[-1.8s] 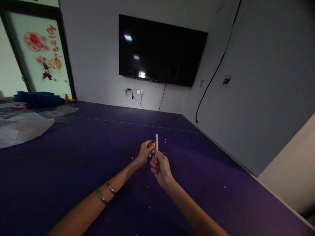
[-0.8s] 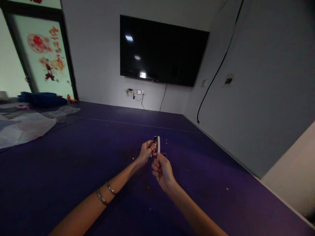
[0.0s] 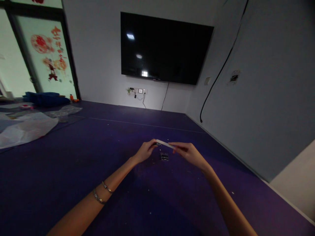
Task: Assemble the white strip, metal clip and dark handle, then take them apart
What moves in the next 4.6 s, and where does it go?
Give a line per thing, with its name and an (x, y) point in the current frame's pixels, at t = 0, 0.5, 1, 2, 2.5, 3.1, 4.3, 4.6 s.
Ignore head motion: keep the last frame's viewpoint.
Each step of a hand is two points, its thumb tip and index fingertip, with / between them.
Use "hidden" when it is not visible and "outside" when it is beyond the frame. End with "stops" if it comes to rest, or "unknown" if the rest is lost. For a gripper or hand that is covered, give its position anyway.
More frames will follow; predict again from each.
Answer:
dark razor handle with grey grip: (156, 146) (156, 145) (156, 145) (155, 160) stops
left hand: (158, 146)/(161, 143) (158, 146)/(161, 144) (158, 147)/(161, 145) (160, 157)/(158, 158) (160, 159)/(157, 159) (161, 160)/(159, 159) stops
right hand: (175, 150)/(168, 143) (176, 149)/(169, 145) (178, 150)/(171, 146) (171, 150)/(165, 147) (170, 150)/(166, 147) (171, 150)/(167, 147) (172, 152)/(168, 150) (172, 151)/(169, 148)

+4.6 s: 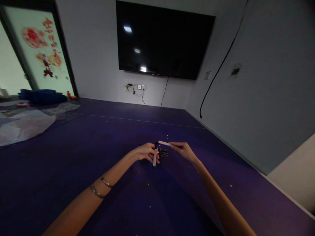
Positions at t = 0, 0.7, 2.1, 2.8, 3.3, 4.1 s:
white strip: (167, 144) (172, 140) (157, 164) stops
dark razor handle with grey grip: (155, 156) (156, 155) (151, 142) (152, 144) (153, 146) (153, 147)
left hand: (160, 154)/(158, 152) (160, 152)/(159, 150) (156, 140)/(155, 138) (157, 143)/(156, 141) (158, 144)/(157, 143) (157, 146)/(157, 144)
right hand: (171, 146)/(168, 143) (176, 143)/(173, 140) (158, 158)/(160, 158) (165, 150)/(166, 152) (165, 152)/(163, 151) (167, 147)/(164, 146)

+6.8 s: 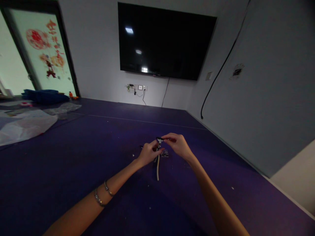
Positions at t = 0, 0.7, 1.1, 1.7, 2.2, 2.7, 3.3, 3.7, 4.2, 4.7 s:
dark razor handle with grey grip: (157, 150) (157, 147) (156, 140) (155, 140) (155, 150) (151, 162) stops
metal clip-on razor head: (160, 138) (160, 137) (159, 132) (157, 127) (157, 140) (154, 150) stops
left hand: (163, 149)/(158, 150) (163, 146)/(157, 147) (160, 139)/(157, 139) (159, 133)/(160, 136) (148, 130)/(147, 133) (144, 130)/(145, 131) (142, 139)/(144, 138) (141, 146)/(143, 144) (142, 146)/(143, 147) (142, 143)/(143, 145)
right hand: (165, 140)/(161, 139) (165, 139)/(162, 137) (168, 133)/(166, 130) (156, 144)/(157, 151) (157, 149)/(161, 156) (153, 161)/(154, 166) (161, 151)/(164, 158) (169, 151)/(172, 158) (169, 150)/(171, 157) (169, 148)/(170, 154)

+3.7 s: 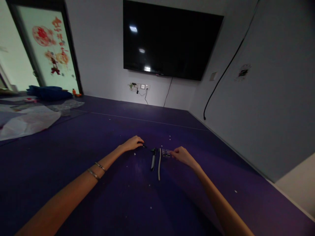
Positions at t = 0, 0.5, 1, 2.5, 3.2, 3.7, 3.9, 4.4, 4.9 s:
dark razor cartridge: (145, 146) (144, 146) (145, 143) (167, 149) (166, 150) (166, 151) (166, 151) (166, 151) hidden
left hand: (142, 145)/(144, 143) (143, 145)/(144, 147) (144, 142)/(145, 144) (166, 158)/(166, 150) stops
right hand: (170, 151)/(173, 158) (171, 150)/(173, 157) (171, 148)/(172, 155) (170, 149)/(169, 149) (169, 151)/(168, 151) (169, 151)/(168, 152) (169, 152)/(167, 152) (169, 152)/(167, 152) (172, 149)/(170, 149)

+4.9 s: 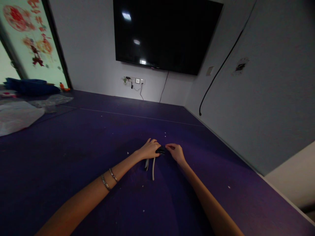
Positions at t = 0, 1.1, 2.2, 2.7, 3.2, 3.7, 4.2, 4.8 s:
white strip: (154, 166) (154, 166) (154, 166) (154, 166) (154, 166) (156, 164) (158, 161) (171, 168)
dark razor handle with grey grip: (147, 163) (146, 161) (154, 150) (162, 153) (207, 164) (213, 169) (216, 171) (216, 171)
metal clip-on razor head: hidden (149, 149) (154, 138) (163, 142) (199, 150) (204, 155) stops
left hand: (160, 155)/(161, 150) (149, 156)/(145, 156) (155, 153)/(151, 157) (163, 156)/(160, 158) (158, 162)/(155, 165) (157, 163)/(152, 164) (157, 158)/(154, 162) (166, 161)/(163, 161)
right hand: (167, 146)/(165, 146) (171, 149)/(169, 146) (167, 147)/(165, 146) (162, 151)/(163, 149) (200, 159)/(200, 159) (208, 164)/(208, 164) (198, 152)/(197, 151) (167, 150)/(169, 146)

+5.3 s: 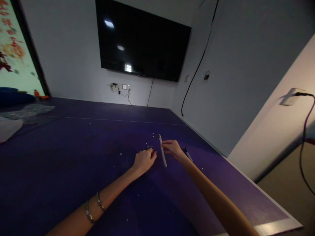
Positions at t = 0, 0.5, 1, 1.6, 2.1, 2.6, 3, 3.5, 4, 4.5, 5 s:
white strip: (162, 151) (194, 154) (194, 157) stops
pack of metal razor cartridges: (150, 148) (150, 148) (150, 149) (150, 148) (156, 155) (174, 149) (198, 152) (198, 154) stops
left hand: (155, 152)/(152, 155) (147, 150)/(147, 148) (148, 152)/(148, 146) (149, 152)/(149, 145) (154, 160)/(154, 150) (151, 155)/(151, 149) (145, 157)/(145, 153) (145, 156)/(145, 154) (143, 154)/(144, 152) (122, 147)/(125, 145) (120, 150)/(121, 147)
right hand: (161, 145)/(161, 144) (192, 149)/(191, 148) (192, 152)/(192, 153) (180, 145)/(178, 143) (159, 161)/(156, 151) (176, 153)/(173, 146) (201, 156)/(197, 150) unknown

